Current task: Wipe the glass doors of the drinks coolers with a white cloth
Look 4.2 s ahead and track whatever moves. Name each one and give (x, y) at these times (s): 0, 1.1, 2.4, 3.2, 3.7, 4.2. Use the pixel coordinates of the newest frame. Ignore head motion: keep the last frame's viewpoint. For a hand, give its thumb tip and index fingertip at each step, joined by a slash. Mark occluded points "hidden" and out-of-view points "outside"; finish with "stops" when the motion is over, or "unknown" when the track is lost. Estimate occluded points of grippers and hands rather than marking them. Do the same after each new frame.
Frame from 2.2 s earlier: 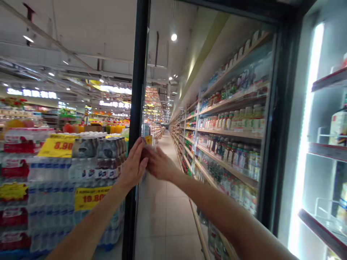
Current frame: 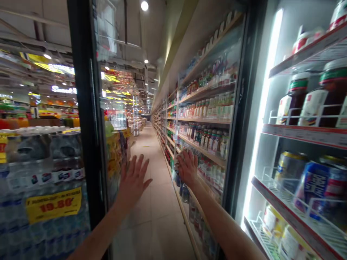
white cloth: (183, 159) (200, 151) (217, 142) (222, 130) (183, 138) (189, 128)
left hand: (147, 174)/(146, 158) (153, 176)/(152, 161) (161, 163)/(157, 148) stops
right hand: (180, 165)/(177, 156) (196, 155)/(200, 145) (209, 144)/(213, 135) (213, 132)/(216, 122) (184, 143)/(181, 135) (187, 136)/(183, 128)

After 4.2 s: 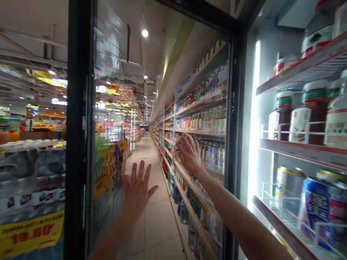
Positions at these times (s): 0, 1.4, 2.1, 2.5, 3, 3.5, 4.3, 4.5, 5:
white cloth: (184, 143) (178, 119) (166, 123) (169, 127) (155, 137) (146, 201) (157, 174) (168, 156) (177, 176)
left hand: (153, 181)/(149, 166) (151, 157)/(142, 139) (152, 157)/(142, 139) (173, 139)/(172, 124) (151, 154)/(157, 141) (138, 206)/(148, 200) (154, 182)/(165, 172) (165, 175)/(174, 165) (173, 179)/(183, 172)
right hand: (181, 151)/(177, 142) (178, 126)/(173, 118) (165, 131)/(162, 120) (177, 133)/(179, 118) (180, 137)/(181, 124) (181, 138)/(181, 125) (186, 156)/(187, 143) (188, 157)/(188, 144) (189, 156)/(188, 144)

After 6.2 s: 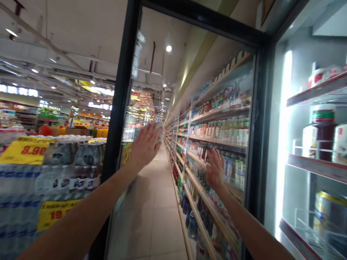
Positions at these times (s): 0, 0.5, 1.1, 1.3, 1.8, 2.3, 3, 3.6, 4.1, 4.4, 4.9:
white cloth: (158, 132) (166, 123) (183, 120) (202, 144) (164, 119) (157, 168) (164, 152) (176, 126) (200, 137) (200, 134) (199, 138)
left hand: (161, 145)/(163, 131) (173, 134)/(171, 121) (189, 134)/(190, 122) (197, 147)/(204, 140) (171, 135)/(171, 120) (154, 181)/(163, 172) (162, 166)/(171, 156) (176, 144)/(181, 132) (197, 144)/(202, 134) (199, 148)/(205, 138) (192, 143)/(200, 135)

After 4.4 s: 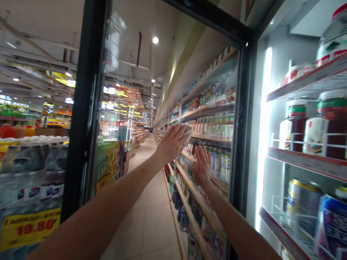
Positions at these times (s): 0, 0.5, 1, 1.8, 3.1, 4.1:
white cloth: (185, 131) (184, 136) (137, 106) (141, 122) (171, 123) (146, 175)
left hand: (185, 146)/(191, 136) (178, 141)/(186, 133) (148, 128)/(150, 113) (145, 135)/(148, 121) (173, 143)/(179, 132) (141, 188)/(152, 179)

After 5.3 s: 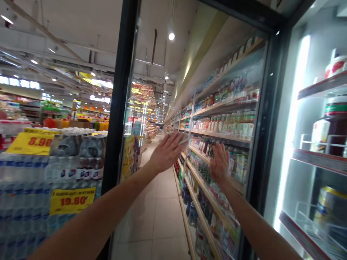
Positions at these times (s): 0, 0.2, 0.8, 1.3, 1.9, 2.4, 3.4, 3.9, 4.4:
white cloth: (181, 139) (190, 140) (204, 144) (202, 129) (163, 87) (182, 114) (150, 120) (194, 147) (194, 126)
left hand: (179, 155)/(187, 145) (187, 156)/(196, 147) (197, 150)/(207, 143) (197, 138)/(205, 131) (172, 104)/(170, 88) (178, 120)/(181, 108) (162, 139)/(162, 125) (189, 154)/(197, 145) (193, 144)/(201, 135)

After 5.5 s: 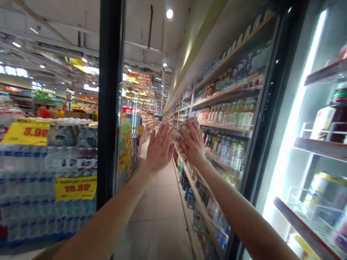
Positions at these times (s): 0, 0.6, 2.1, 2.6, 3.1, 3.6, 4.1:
white cloth: (186, 130) (201, 130) (222, 144) (206, 148) (185, 152) (229, 151) (242, 155)
left hand: (171, 144)/(174, 128) (174, 145)/(178, 131) (166, 164)/(171, 152) (167, 166)/(172, 153) (168, 167)/(172, 153) (167, 166)/(172, 154) (165, 165)/(171, 153)
right hand: (184, 140)/(184, 130) (195, 144)/(192, 137) (207, 155)/(211, 144) (204, 157)/(200, 156) (190, 161)/(187, 150) (218, 159)/(227, 148) (234, 161)/(245, 153)

